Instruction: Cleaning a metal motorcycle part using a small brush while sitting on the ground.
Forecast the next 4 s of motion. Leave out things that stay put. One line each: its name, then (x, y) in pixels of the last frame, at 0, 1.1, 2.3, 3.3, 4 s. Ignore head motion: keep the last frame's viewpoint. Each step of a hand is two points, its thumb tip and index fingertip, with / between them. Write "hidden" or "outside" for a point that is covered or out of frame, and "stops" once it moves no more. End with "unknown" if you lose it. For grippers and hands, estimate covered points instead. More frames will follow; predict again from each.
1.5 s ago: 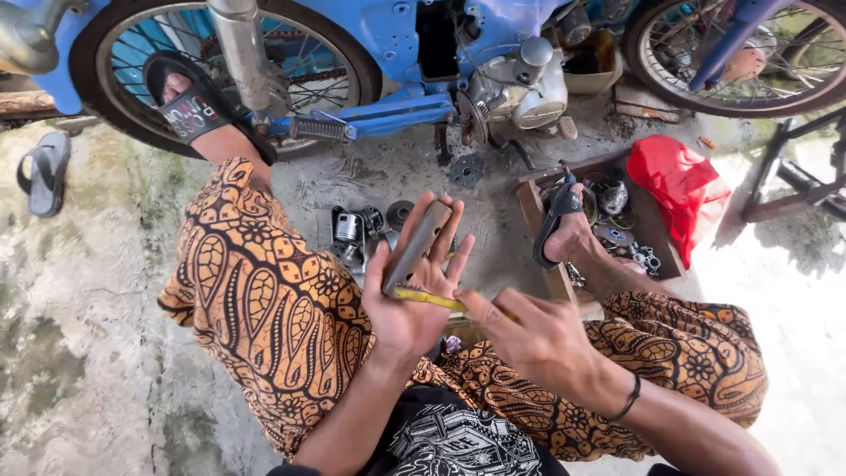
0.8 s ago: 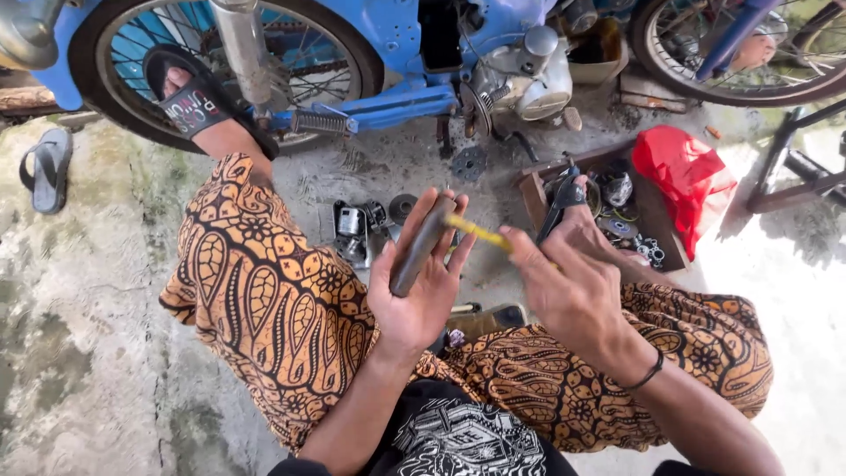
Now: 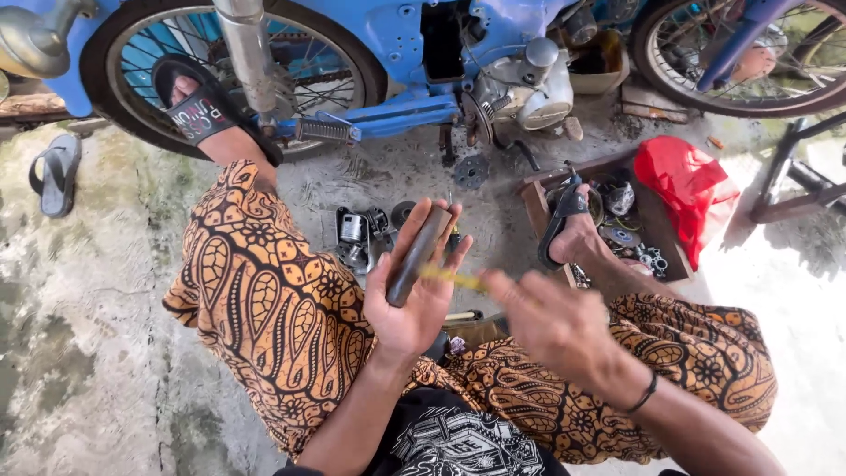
small yellow brush: (463, 280) (456, 294) (446, 307) (489, 252) (460, 290)
left hand: (388, 254)/(424, 198) (387, 255)/(421, 195) (384, 269)/(416, 198) (380, 271)/(406, 194) (375, 268)/(409, 192)
right hand: (515, 296)/(484, 279) (506, 301)/(484, 285) (503, 318)/(471, 297) (527, 271)/(506, 251) (504, 306)/(479, 289)

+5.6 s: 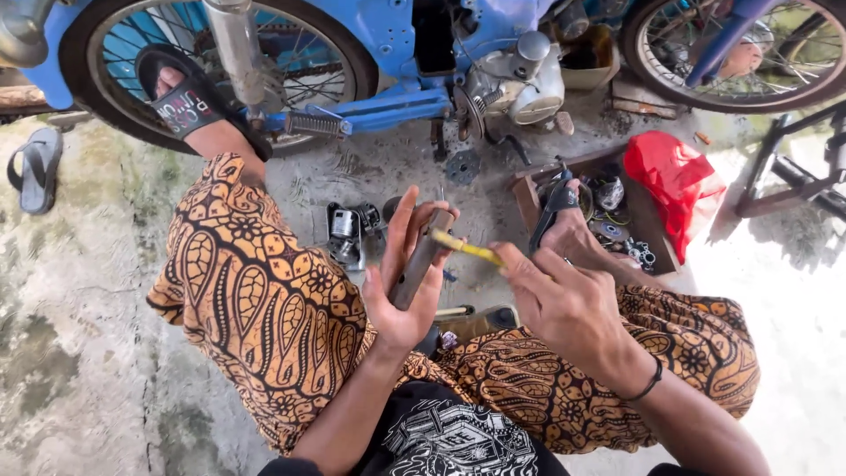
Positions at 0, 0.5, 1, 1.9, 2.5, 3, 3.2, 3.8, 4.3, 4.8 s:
small yellow brush: (476, 251) (467, 270) (446, 297) (471, 256) (470, 259) (465, 262) (475, 253) (449, 287) (447, 288) (456, 277)
left hand: (366, 267)/(414, 187) (377, 281)/(417, 195) (367, 280)/(413, 192) (357, 279)/(406, 190) (364, 272)/(415, 192) (367, 280)/(406, 191) (369, 279)/(408, 190) (362, 274)/(406, 193) (355, 275)/(396, 189) (351, 271)/(399, 186)
right hand: (515, 270)/(495, 255) (506, 281)/(499, 269) (503, 306)/(472, 287) (512, 277)/(497, 270) (514, 275)/(499, 251) (508, 284)/(485, 273) (513, 270)/(490, 254) (493, 305)/(471, 277) (490, 299)/(468, 286) (500, 298)/(473, 279)

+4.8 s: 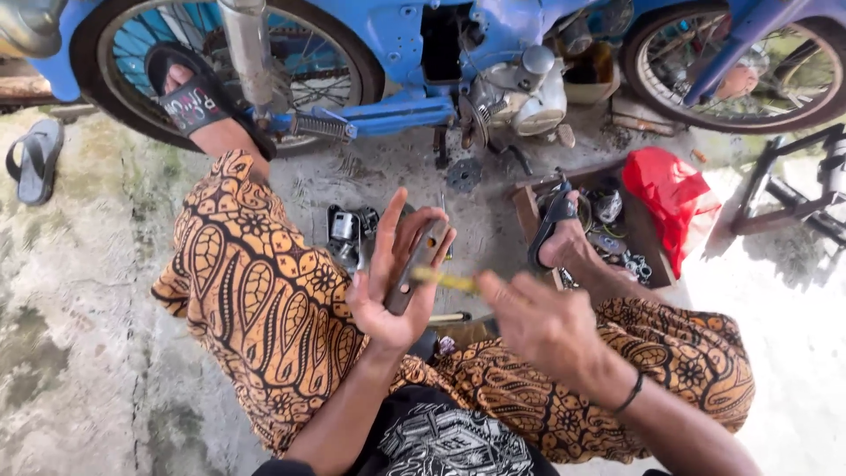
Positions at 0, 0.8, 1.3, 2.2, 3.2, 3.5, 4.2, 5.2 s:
small yellow brush: (456, 282) (460, 268) (449, 272) (456, 258) (454, 269) (464, 261) (438, 299) (459, 264)
left hand: (354, 275)/(401, 191) (350, 269)/(403, 196) (348, 261)/(404, 197) (354, 255)/(410, 198) (356, 247)/(419, 199) (370, 246)/(431, 205) (373, 246)/(437, 205) (366, 247)/(431, 201)
right hand: (500, 303)/(473, 285) (500, 285)/(478, 283) (490, 291)/(467, 283) (502, 282)/(479, 268) (499, 287)/(480, 279) (488, 283)/(490, 250) (473, 320)/(462, 290) (498, 294)/(479, 276)

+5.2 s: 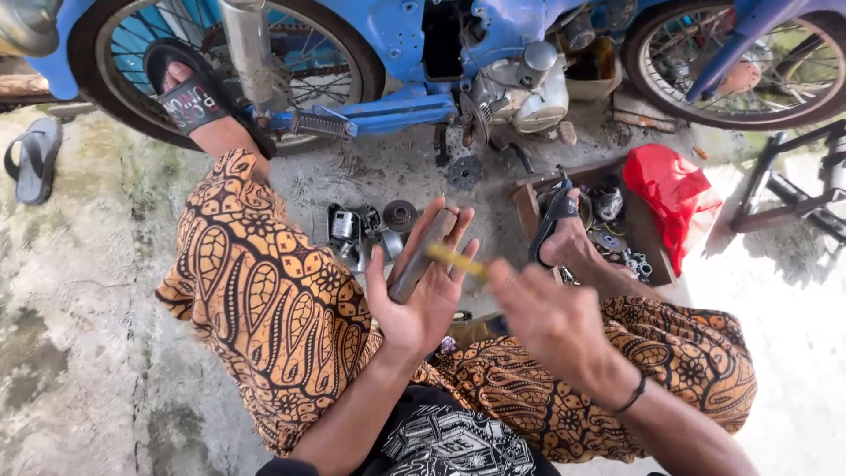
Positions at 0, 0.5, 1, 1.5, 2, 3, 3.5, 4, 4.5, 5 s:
small yellow brush: (468, 264) (473, 263) (468, 270) (448, 298) (454, 293) (489, 252) (476, 274) (443, 311) (459, 286) (466, 262)
left hand: (376, 245)/(440, 201) (379, 251)/(436, 200) (378, 252)/(428, 198) (374, 254)/(427, 198) (374, 257)/(427, 199) (375, 268)/(432, 203) (378, 265)/(435, 202) (365, 255)/(431, 198) (364, 253)/(442, 205) (356, 251)/(435, 203)
right hand: (506, 295)/(487, 277) (505, 288)/(493, 270) (505, 298)/(490, 279) (485, 321)/(473, 306) (492, 317)/(478, 304) (517, 276)/(510, 256) (515, 300)/(514, 303) (476, 329)/(471, 315) (498, 305)/(490, 283) (501, 298)/(490, 287)

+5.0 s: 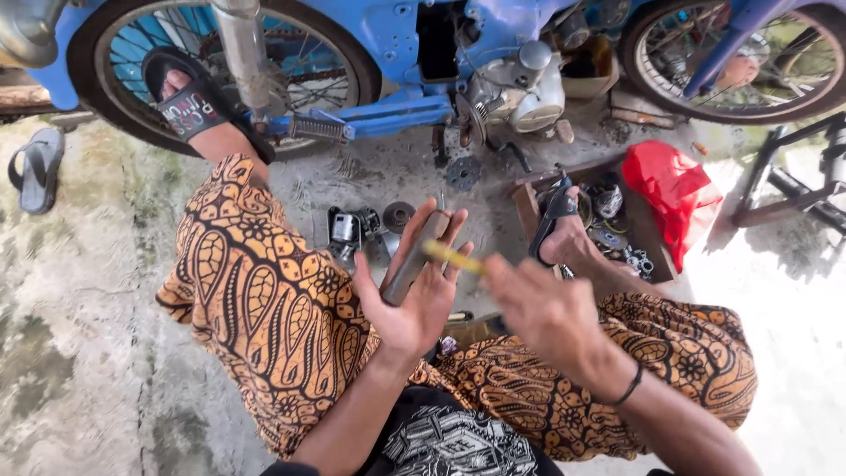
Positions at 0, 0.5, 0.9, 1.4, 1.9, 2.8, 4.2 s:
metal tube with holes: (416, 258) (420, 254) (415, 255) (415, 255) (417, 254) (427, 240) (493, 218)
small yellow brush: (464, 262) (478, 248) (446, 289) (459, 266) (477, 254) (516, 225) (609, 176)
left hand: (354, 253)/(432, 204) (363, 251)/(440, 202) (360, 252)/(436, 202) (365, 253)/(434, 202) (366, 252)/(441, 202) (381, 231)/(448, 197) (516, 238)/(491, 250)
right hand: (499, 298)/(489, 286) (501, 268)/(495, 250) (479, 312)/(470, 292) (493, 295)/(483, 283) (506, 280)/(499, 260) (538, 250)/(538, 224) (584, 194)/(640, 186)

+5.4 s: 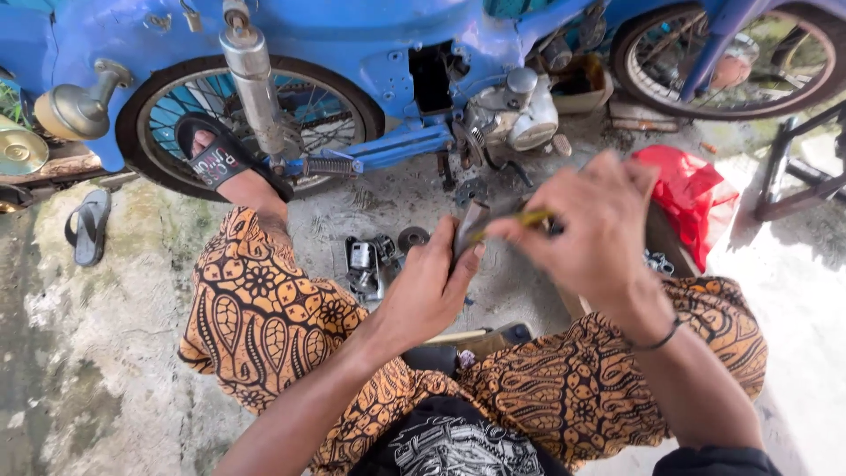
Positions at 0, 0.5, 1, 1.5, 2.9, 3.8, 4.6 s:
metal tube with holes: (467, 233) (461, 237) (461, 241) stops
small yellow brush: (518, 221) (514, 225) (518, 220) (507, 227) (498, 231) (492, 238) (497, 229)
left hand: (475, 253)/(469, 258) (471, 255)/(463, 260) (474, 256)/(464, 261) (463, 259)/(456, 259) (458, 258)/(459, 254) (451, 264)/(452, 255) (460, 263)/(449, 256)
right hand: (493, 240)/(535, 225) (486, 237)/(532, 222) (501, 233)/(544, 216) (489, 239)/(533, 220) (478, 244)/(523, 227) (468, 254)/(510, 236) (473, 241)/(514, 224)

